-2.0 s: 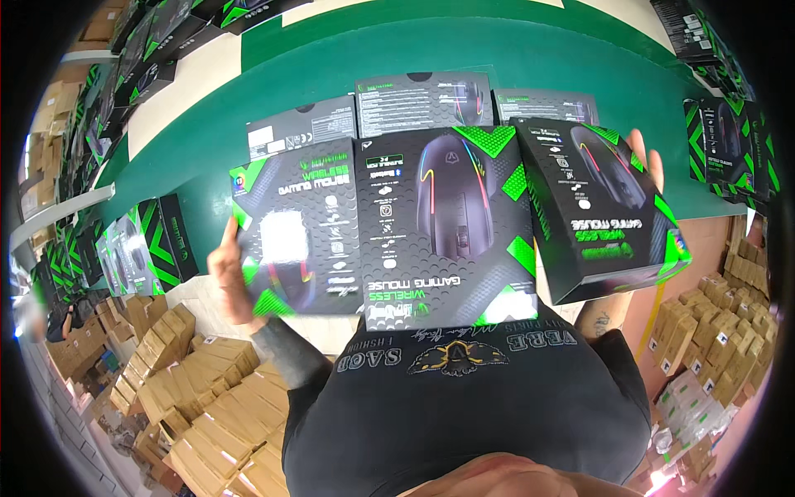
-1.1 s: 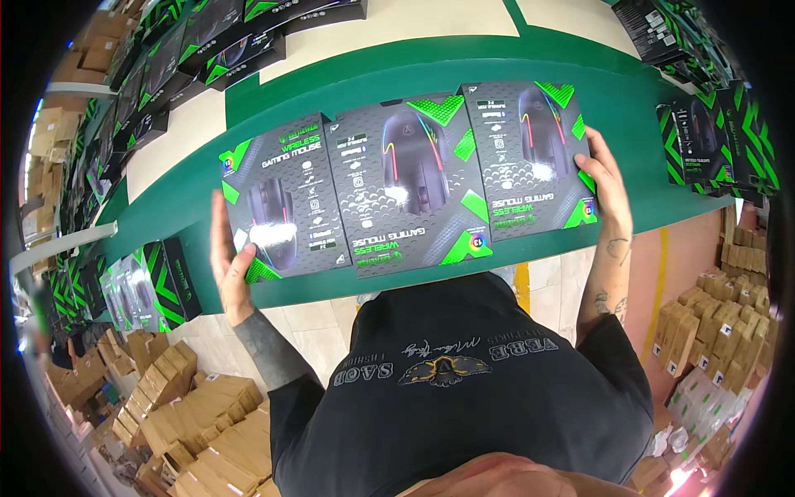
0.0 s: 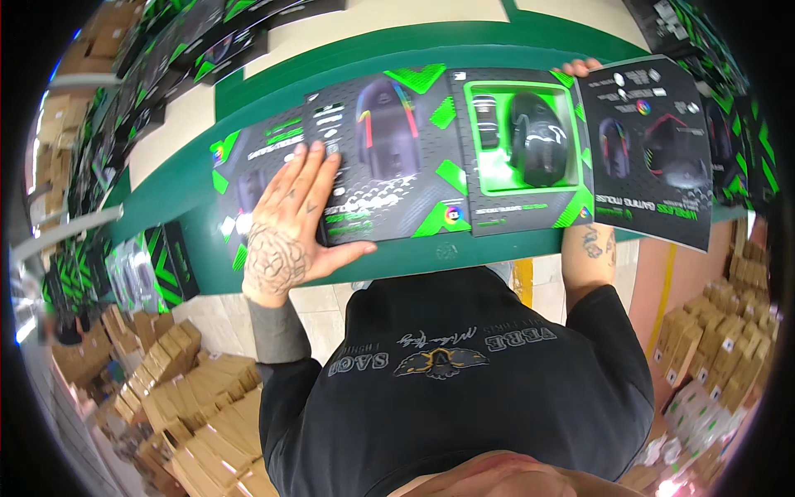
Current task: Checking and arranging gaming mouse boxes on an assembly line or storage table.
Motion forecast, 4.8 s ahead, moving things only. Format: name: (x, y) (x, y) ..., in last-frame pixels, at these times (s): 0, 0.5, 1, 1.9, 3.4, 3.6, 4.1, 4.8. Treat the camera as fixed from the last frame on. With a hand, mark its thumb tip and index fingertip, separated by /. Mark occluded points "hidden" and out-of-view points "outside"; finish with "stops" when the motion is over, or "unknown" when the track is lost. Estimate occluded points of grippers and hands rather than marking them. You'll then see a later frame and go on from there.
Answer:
black and green gaming mouse box: (255, 180) (255, 180) (261, 198) (285, 193) (265, 4) outside outside hidden
black and green gaming mouse box: (388, 155) (374, 156) (352, 167) (352, 167) (352, 167) (358, 171) (346, 170) (346, 176)
black and green gaming mouse box: (522, 152) (651, 155) (539, 140) (549, 138) outside outside outside hidden
left hand: (366, 244)/(334, 155) (525, 295)/(565, 322) (277, 241)/(234, 225) (248, 250)/(244, 240) (284, 152)/(230, 93) (379, 244)/(322, 148) (387, 259)/(301, 178) (379, 259)/(311, 166)
right hand: (615, 102)/(592, 64) (615, 94)/(587, 69) (596, 74)/(562, 52) (599, 71)/(552, 56) (547, 50)/(541, 21) (475, 163)/(472, 113) (431, 190)/(462, 116) (539, 19)/(483, 60)

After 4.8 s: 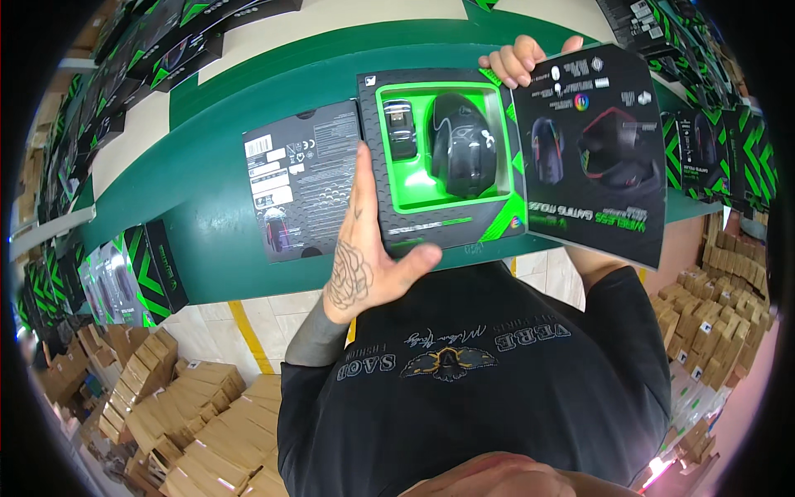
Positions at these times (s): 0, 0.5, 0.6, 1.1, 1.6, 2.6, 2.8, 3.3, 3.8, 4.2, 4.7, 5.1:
black and green gaming mouse box: (441, 162) (432, 180) (454, 179) (454, 176) (463, 220) (411, 244) (397, 140) (452, 139) (450, 154) (447, 154) (323, 6) (304, 3)
black and green gaming mouse box: hidden (418, 89) (418, 89) (418, 89) (418, 89) (418, 89) (418, 89) (418, 89) (418, 89) (418, 89) (418, 89) (415, 154)
black and green gaming mouse box: (561, 160) (561, 160) (561, 160) (561, 160) (561, 160) (561, 160) (561, 160) (561, 160) (561, 160) (561, 160) (561, 160) (529, 153)
left hand: (444, 250)/(361, 150) (358, 294)/(330, 202) (362, 318)/(345, 203) (385, 327)/(355, 203) (300, 233)/(337, 184) (275, 136)/(323, 130) (214, 205)/(256, 145) (308, 217)/(339, 232) (302, 250)/(339, 211) (314, 269)/(311, 218) (204, 64)/(229, 48) (265, 199)/(243, 175)
right hand: (581, 40)/(535, 69) (547, 58)/(516, 87) (564, 63)/(534, 85) (576, 70)/(538, 90) (587, 83)/(538, 106) (418, 2)/(364, 50) (550, 34)/(470, 39) (572, 151)/(565, 90) (557, 171)/(536, 100) (542, 144)/(525, 102) (590, 109)/(564, 82) (560, 149)/(567, 129)

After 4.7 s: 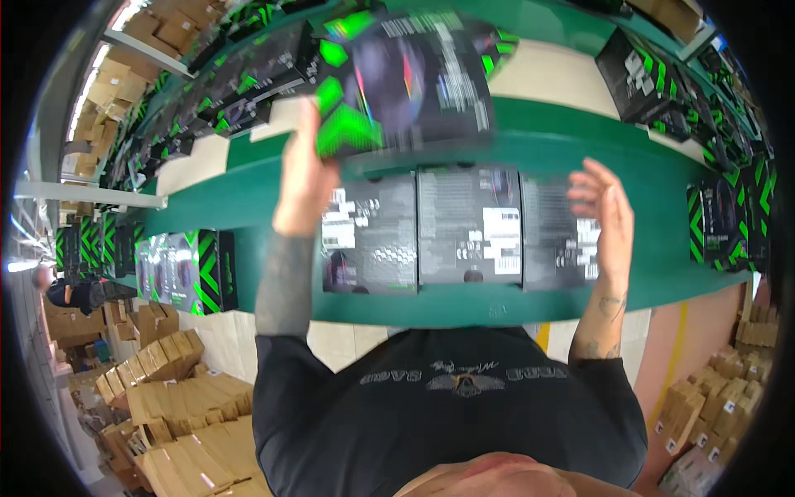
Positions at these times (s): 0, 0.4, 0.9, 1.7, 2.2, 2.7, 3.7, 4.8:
black and green gaming mouse box: (404, 87) (341, 85) stops
black and green gaming mouse box: (369, 234) (371, 231) (349, 220) (364, 217) (364, 217) (364, 217) (357, 237) (363, 227)
black and green gaming mouse box: (470, 226) (466, 223) (457, 229) (442, 230) (440, 230) (443, 225) (494, 225) (485, 223)
black and green gaming mouse box: (559, 234) (559, 233) (555, 201) (543, 239) (536, 242) (538, 239) (635, 223) (624, 232)
left hand: (310, 116)/(327, 106) (334, 238)/(319, 213) (297, 257)/(293, 234) (420, 296)/(418, 234) (420, 300)/(412, 240) (489, 320)/(470, 248) (368, 288)/(315, 237) (286, 275)/(288, 258)
right hand: (606, 189)/(589, 166) (589, 227)/(598, 210) (643, 231)/(615, 206) (562, 198)/(574, 163) (629, 162)/(614, 182) (627, 158)/(614, 181) (626, 161)/(604, 188) (621, 168)/(600, 184)

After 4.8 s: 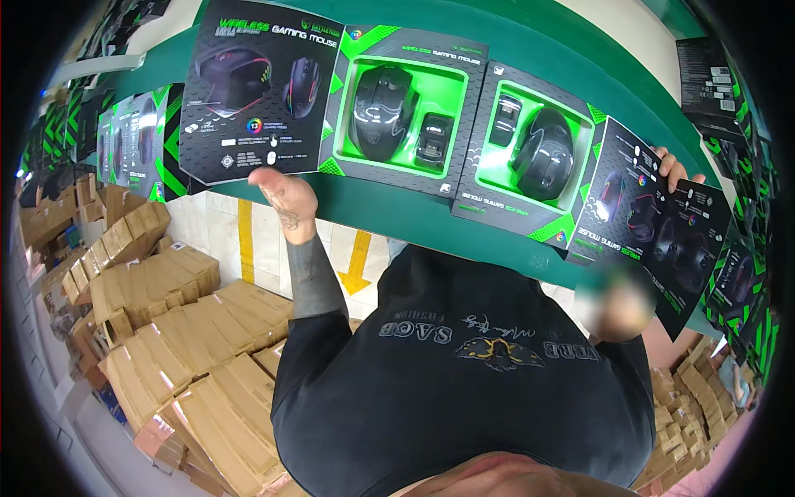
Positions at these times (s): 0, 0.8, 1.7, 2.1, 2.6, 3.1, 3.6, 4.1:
black and green gaming mouse box: (404, 109) (416, 130) (426, 119) (398, 115) (383, 114) (384, 116) (382, 111) (371, 108)
black and green gaming mouse box: (532, 152) (536, 158) (508, 146) (505, 147) (502, 149) (499, 152) (494, 148) (486, 129)
black and green gaming mouse box: (683, 255) (694, 270) (598, 206) (611, 186) (596, 191) (597, 197) (608, 205) (608, 253)
left hand: (280, 154)/(286, 131) (354, 183)/(329, 147) (493, 212)/(510, 187) (378, 147)/(325, 105) (363, 141)/(306, 102) (359, 143)/(308, 103) (358, 141)/(309, 102) (468, 158)/(476, 108)
right hand: (702, 193)/(683, 196) (691, 198)/(687, 186) (700, 179)/(676, 168) (709, 187)/(700, 187) (701, 173)/(689, 169) (704, 175)/(689, 173) (671, 173)/(662, 159) (620, 182)/(627, 182)

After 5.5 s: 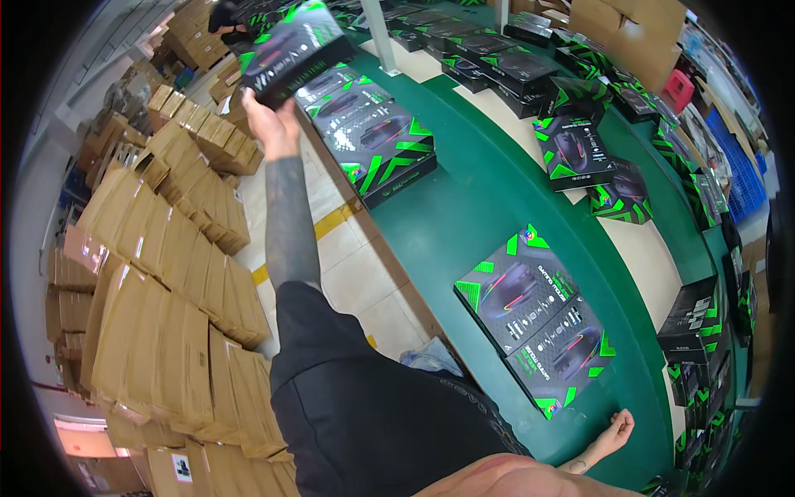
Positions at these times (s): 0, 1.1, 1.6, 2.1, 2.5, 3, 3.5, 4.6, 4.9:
black and green gaming mouse box: (574, 152) (574, 152) (574, 152) (555, 124) (609, 144) stops
black and green gaming mouse box: (513, 286) (513, 286) (576, 268) (710, 245) (710, 245) (710, 245) (710, 245) hidden hidden
black and green gaming mouse box: (562, 358) (562, 358) (614, 349) (713, 266) (718, 291) stops
black and green gaming mouse box: (296, 52) (348, 70) stops
black and green gaming mouse box: (689, 317) (689, 317) (689, 317) (689, 317) (675, 287) (587, 315) (532, 312) (561, 331) (568, 333)
black and green gaming mouse box: (697, 330) (697, 330) (697, 330) (697, 330) (682, 305) (609, 327) (573, 388) (550, 394) (573, 419)
left hand: (248, 88)/(260, 77) (343, 100)/(336, 89) (501, 254)/(509, 208) (564, 145)/(535, 121) (592, 198)/(585, 174) (595, 323)/(602, 305) (507, 301)/(514, 309) (527, 378)/(551, 292) (552, 423)/(600, 407)
right hand: (625, 413)/(623, 411) (612, 410)/(617, 405) (582, 382)/(629, 374) (655, 335)/(688, 347) (685, 318)/(709, 335) (613, 404)/(649, 387) (609, 445)/(618, 428) (646, 424)/(631, 424) (651, 419)/(647, 417)

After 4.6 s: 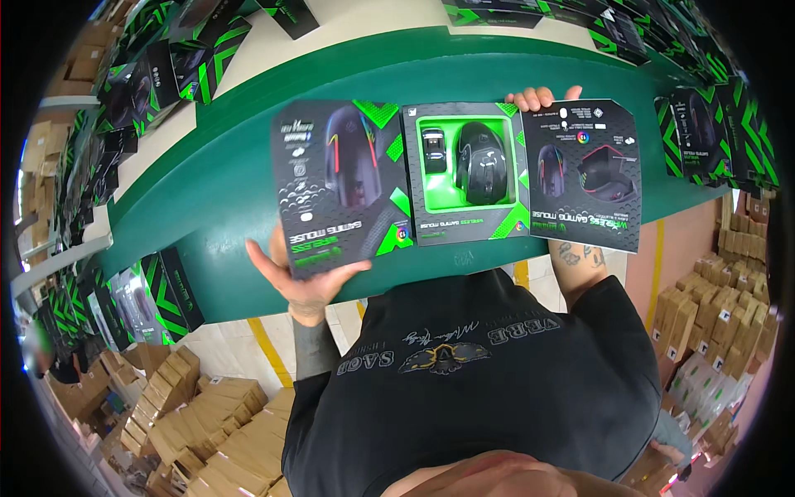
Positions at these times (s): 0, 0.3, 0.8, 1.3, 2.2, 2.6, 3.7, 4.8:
black and green gaming mouse box: (342, 186) (348, 181) (374, 176) (304, 212) (120, 93) (180, 52) (180, 52) hidden
black and green gaming mouse box: (466, 171) (512, 158) (599, 155) (530, 144) (212, 21) stops
stack of gaming mouse boxes: outside outside outside outside outside outside outside (441, 126)
left hand: (371, 262)/(250, 234) (454, 244)/(456, 187) (521, 208)/(526, 167) (421, 249)/(348, 256) (76, 190)/(66, 188) (269, 59)/(254, 36) outside (290, 219)/(269, 181)
right hand: (568, 83)/(549, 109) (564, 75)/(555, 82) (572, 69)/(565, 88) (580, 84)/(561, 65) outside (605, 8)/(625, 16) (620, 21)/(604, 17) (600, 133)/(591, 107)

